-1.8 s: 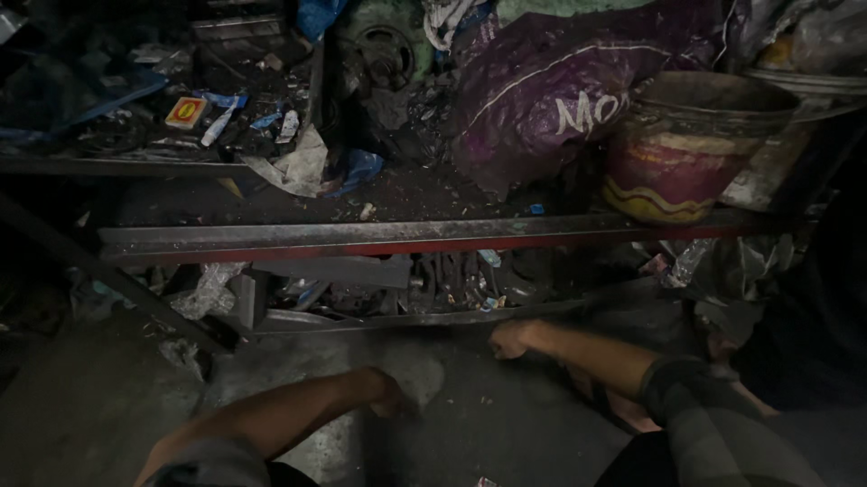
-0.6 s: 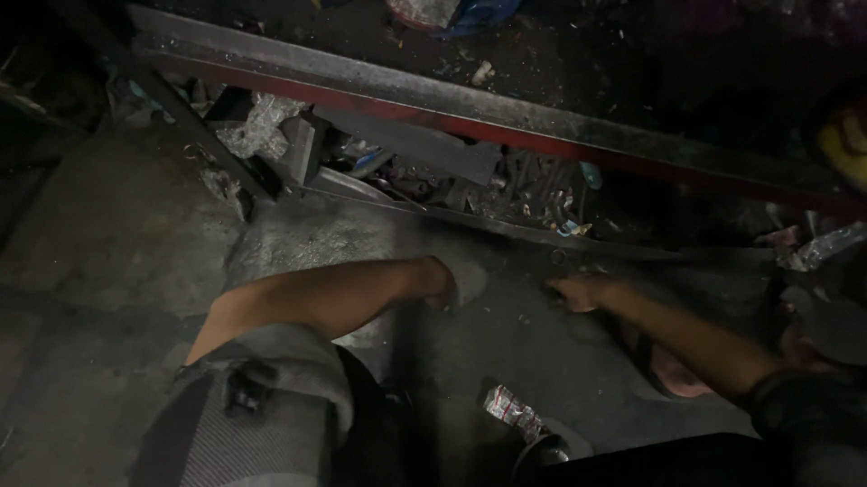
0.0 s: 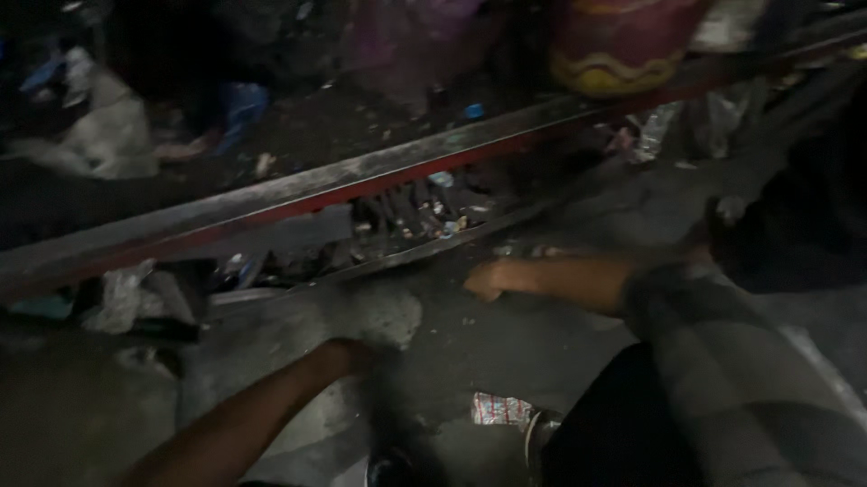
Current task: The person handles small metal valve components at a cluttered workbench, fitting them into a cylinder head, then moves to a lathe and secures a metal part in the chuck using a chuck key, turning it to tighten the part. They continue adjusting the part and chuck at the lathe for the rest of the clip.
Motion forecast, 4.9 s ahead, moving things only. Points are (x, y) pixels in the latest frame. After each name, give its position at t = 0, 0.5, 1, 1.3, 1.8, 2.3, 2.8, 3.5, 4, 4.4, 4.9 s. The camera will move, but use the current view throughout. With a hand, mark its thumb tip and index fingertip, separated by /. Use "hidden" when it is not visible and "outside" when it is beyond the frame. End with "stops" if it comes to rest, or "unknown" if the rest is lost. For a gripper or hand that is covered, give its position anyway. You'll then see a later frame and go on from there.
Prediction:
left hand: (386, 374)/(386, 365) (377, 377)/(361, 379) (395, 370)/(387, 366) (401, 347)/(389, 347) (368, 383)/(345, 405) outside unknown
right hand: (477, 300)/(475, 292) (456, 302)/(458, 293) (461, 301)/(466, 290) (449, 300)/(457, 288) (500, 378)/(515, 364) outside unknown

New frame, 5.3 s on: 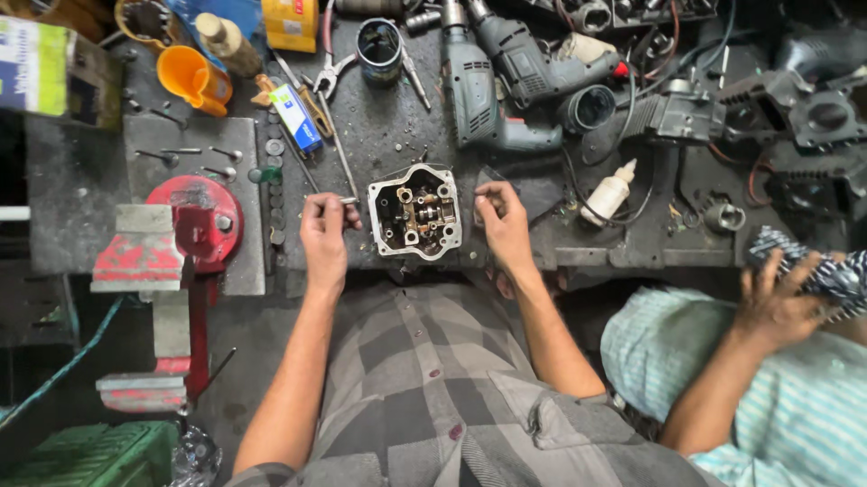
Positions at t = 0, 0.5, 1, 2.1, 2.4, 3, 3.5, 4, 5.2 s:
small cylindrical metal valve guide: (347, 202) (356, 285) (381, 307) outside outside outside outside outside hidden
left hand: (333, 199)/(342, 205) (353, 272)/(350, 280) (387, 287)/(395, 294) outside outside outside outside outside outside
right hand: (475, 198)/(475, 192) (355, 292)/(357, 276) (372, 320)/(391, 312) outside outside outside outside outside outside

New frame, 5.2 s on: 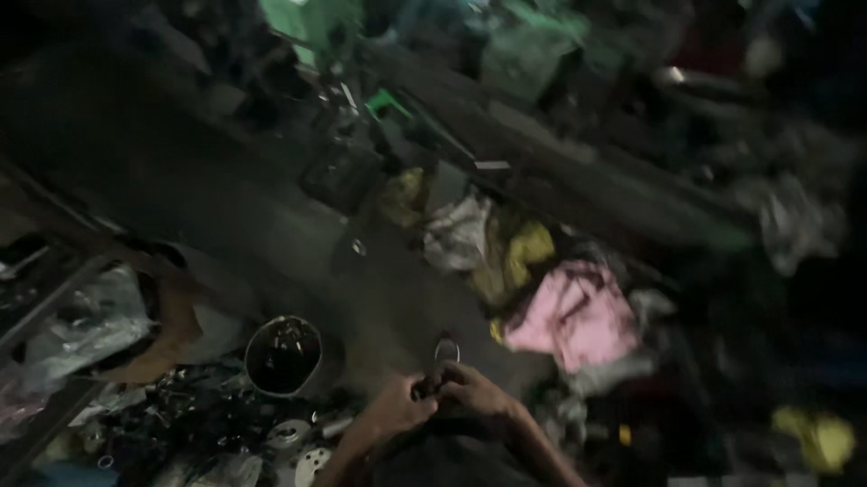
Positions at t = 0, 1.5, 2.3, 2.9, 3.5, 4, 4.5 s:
left hand: (435, 405)/(431, 386) (125, 71)/(129, 86) outside outside outside outside outside
right hand: (442, 391)/(434, 386) (144, 81)/(142, 86) outside outside outside outside outside

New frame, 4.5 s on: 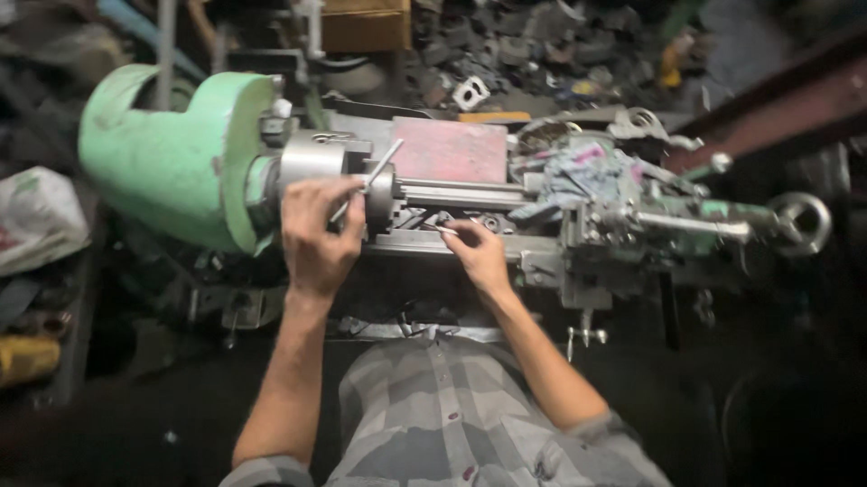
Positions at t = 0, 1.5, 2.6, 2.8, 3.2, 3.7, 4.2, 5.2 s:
small cylindrical metal valve guide: (446, 230) (414, 203) hidden hidden hidden (411, 197) stops
T-handle steel chuck key: (366, 183) (332, 151) (391, 177) (377, 185) (382, 197) (385, 249) (381, 253) (375, 307)
round steel lathe chuck: (325, 173) (325, 173) (325, 173) (325, 173) (327, 173) (333, 183) (331, 182) (335, 190)
left hand: (359, 203)/(357, 186) (397, 193)/(393, 155) (367, 204)/(379, 172) (353, 203)/(366, 172) (355, 214)/(360, 193) (349, 260)/(369, 246) (348, 261)/(369, 247) (280, 313)/(231, 287)
right hand: (446, 236)/(446, 228) (415, 207)/(414, 199) (431, 167)/(426, 141) (411, 177)/(400, 161) (436, 198)/(425, 193) (571, 106)/(546, 80) (464, 135)/(498, 82) (373, 316)/(355, 298)

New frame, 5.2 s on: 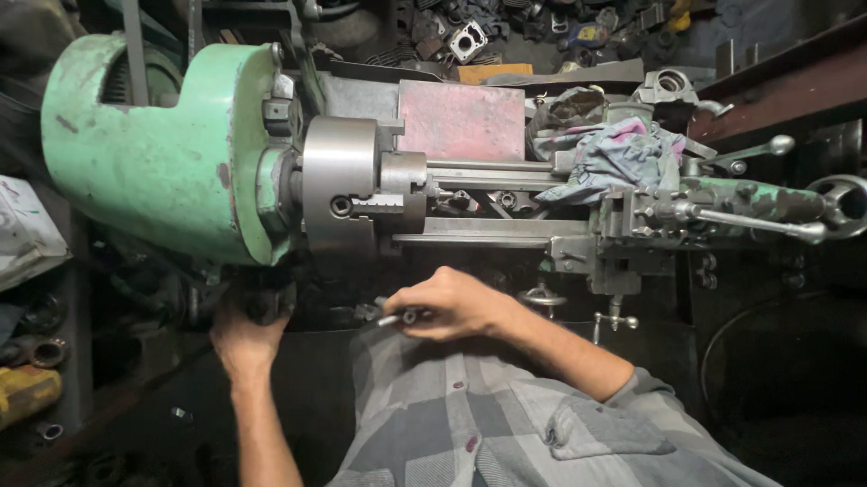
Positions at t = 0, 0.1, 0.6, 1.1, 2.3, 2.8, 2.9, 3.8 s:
T-handle steel chuck key: (405, 317) (412, 303) (425, 291) (449, 278) (463, 202) (462, 192) (473, 181) (521, 197)
left hand: (287, 308)/(232, 283) (291, 298)/(231, 285) (303, 273)/(288, 264) (310, 232)/(298, 221) (290, 309)/(239, 281) (289, 295)/(228, 280) (289, 289)/(218, 287) (323, 230)/(296, 221)
right hand: (405, 329)/(387, 313) (413, 317)/(397, 300) (421, 301)/(411, 287) (442, 291)/(438, 274) (462, 209)/(463, 189) (458, 200)/(462, 182) (465, 191)/(470, 176) (511, 198)/(516, 193)

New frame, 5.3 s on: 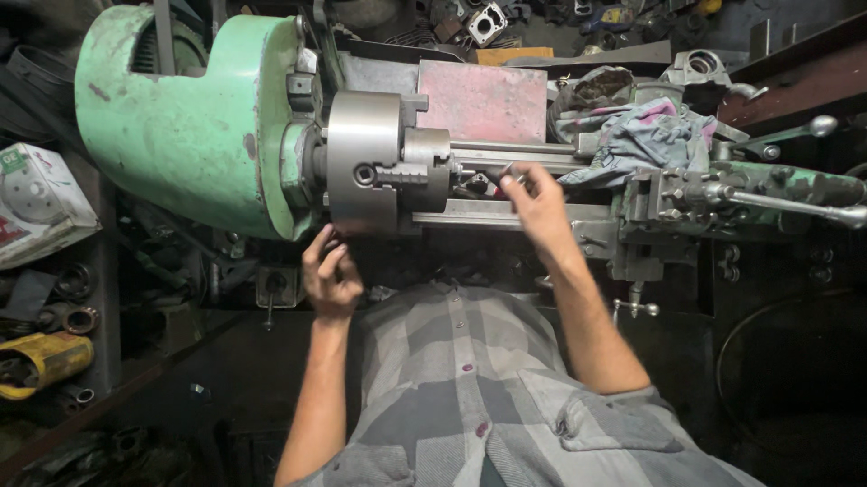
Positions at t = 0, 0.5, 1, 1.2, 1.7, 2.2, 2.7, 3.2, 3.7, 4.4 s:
T-handle steel chuck key: (504, 177) (497, 167) (499, 173) (519, 165) (528, 174) (536, 179) (540, 180) (521, 170) (538, 128) (495, 167)
left hand: (345, 251)/(342, 246) (303, 281)/(263, 253) (310, 276)/(244, 259) (311, 268)/(251, 255) (317, 249)/(310, 243) (310, 219)/(307, 207) (331, 166)/(314, 152) (353, 254)/(356, 251) (293, 284)/(248, 261) (309, 284)/(259, 265)
right hand: (506, 181)/(506, 174) (489, 179)/(490, 165) (489, 184)/(491, 166) (506, 174)/(508, 159) (517, 184)/(517, 171) (525, 186)/(527, 173) (529, 187)/(529, 174) (509, 180)/(508, 167) (522, 142)/(526, 125) (487, 177)/(490, 161)

